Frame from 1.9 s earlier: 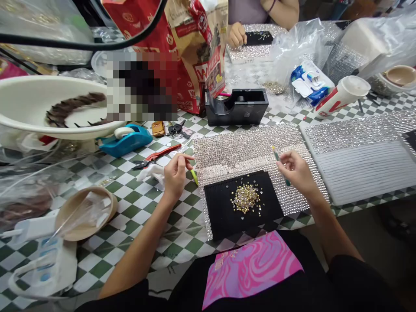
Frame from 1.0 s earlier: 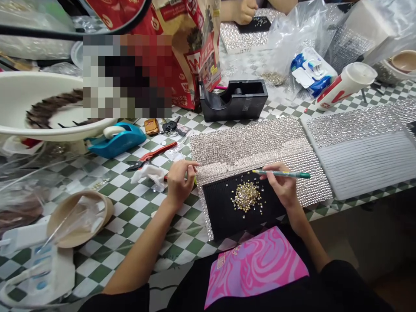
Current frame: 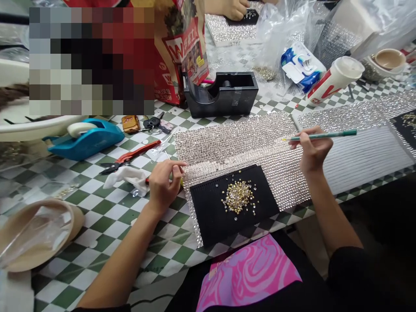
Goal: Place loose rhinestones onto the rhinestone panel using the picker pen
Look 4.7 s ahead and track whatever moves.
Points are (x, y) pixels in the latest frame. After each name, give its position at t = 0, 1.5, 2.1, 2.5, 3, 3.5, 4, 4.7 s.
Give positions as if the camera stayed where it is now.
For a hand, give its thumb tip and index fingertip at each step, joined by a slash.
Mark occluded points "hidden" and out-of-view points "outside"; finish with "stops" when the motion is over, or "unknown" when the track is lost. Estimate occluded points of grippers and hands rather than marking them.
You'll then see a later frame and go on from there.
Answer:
green picker pen with yellow tip: (320, 136) (305, 134) (312, 136) (286, 184) (286, 187) (310, 137) (308, 138) (267, 171)
right hand: (299, 131)/(298, 137) (288, 134)/(287, 136) (291, 134)/(286, 133) (263, 181)/(261, 181) (264, 187)/(263, 186) (289, 130)/(289, 136) (289, 136)/(287, 138) (249, 173)/(246, 170)

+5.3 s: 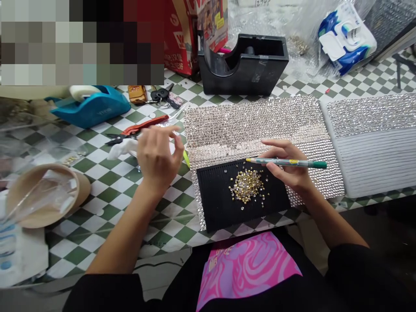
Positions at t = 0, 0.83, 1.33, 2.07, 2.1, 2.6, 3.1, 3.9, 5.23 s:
green picker pen with yellow tip: (286, 162) (276, 201) (269, 226) (307, 217) (308, 214) (301, 213) (298, 218) (313, 178) (342, 130)
crumpled white tissue: (127, 149) (256, 183) (250, 191) (217, 186) (221, 188) (288, 188) (218, 161) (152, 160) (152, 160)
left hand: (178, 140)/(181, 131) (246, 192)/(248, 163) (241, 195)/(250, 187) (205, 213)/(207, 181) (211, 219)/(200, 181) (289, 225)/(303, 210) (220, 187)/(229, 173) (268, 255)/(282, 243) (264, 255)/(272, 251)
right hand: (266, 166)/(263, 144) (249, 206)/(263, 190) (241, 217)/(243, 206) (318, 237)/(269, 207) (333, 229)/(273, 201) (244, 233)/(253, 186) (295, 216)/(312, 164) (284, 173)/(285, 169) (316, 123)/(324, 127)

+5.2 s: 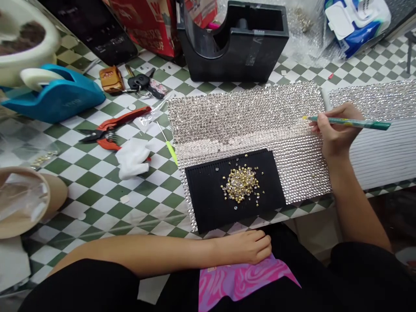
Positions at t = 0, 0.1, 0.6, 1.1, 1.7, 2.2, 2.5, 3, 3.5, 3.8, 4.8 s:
green picker pen with yellow tip: (346, 122) (345, 122) (349, 123) (294, 175) (302, 174) (350, 123) (346, 123) (323, 165) (303, 184) (343, 158) (350, 148)
right hand: (317, 114)/(326, 119) (317, 115)/(326, 120) (320, 117)/(325, 110) (263, 171)/(264, 173) (269, 169)/(270, 169) (319, 116)/(325, 118) (317, 116)/(323, 120) (287, 159)/(290, 150) (273, 175)/(273, 175) (304, 152)/(305, 151) (323, 139)/(323, 139)

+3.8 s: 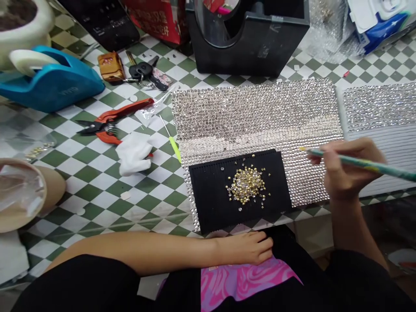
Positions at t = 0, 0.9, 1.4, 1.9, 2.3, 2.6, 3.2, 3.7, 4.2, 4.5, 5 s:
green picker pen with yellow tip: (361, 164) (369, 154) (370, 126) (368, 147) (292, 175) (285, 173) (283, 171) (361, 151) (360, 131) (357, 131) (299, 168)
right hand: (316, 155)/(318, 153) (338, 142)/(339, 142) (335, 117)/(342, 123) (326, 137)/(328, 137) (262, 167)/(263, 167) (258, 166)/(259, 167) (256, 166)/(257, 167) (321, 138)/(324, 137) (327, 124)/(333, 125) (327, 123)/(333, 124) (269, 164)/(270, 161)

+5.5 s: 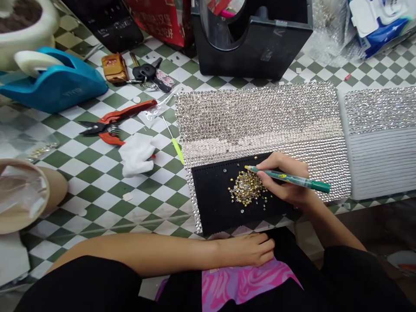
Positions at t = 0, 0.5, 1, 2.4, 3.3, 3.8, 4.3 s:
green picker pen with yellow tip: (287, 178) (292, 177) (295, 176) (373, 132) (309, 192) (304, 192) (368, 169)
right hand: (258, 172)/(259, 173) (262, 170)/(264, 173) (265, 171)/(266, 171) (342, 120)/(346, 126) (275, 182)/(270, 179) (272, 181)/(268, 179) (328, 154)/(326, 151)

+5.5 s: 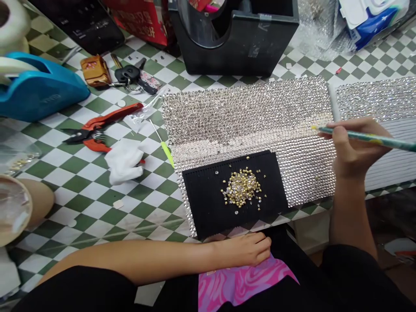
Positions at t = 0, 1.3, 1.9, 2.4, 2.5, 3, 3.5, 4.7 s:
green picker pen with yellow tip: (367, 138) (292, 181) (373, 131) (364, 128) (361, 127) (309, 177) (296, 176) (364, 125)
right hand: (330, 130)/(328, 128) (262, 174)/(257, 175) (338, 126)/(336, 123) (329, 121)/(327, 120) (329, 121)/(327, 120) (274, 168)/(270, 168) (265, 171)/(261, 172) (329, 118)/(327, 118)

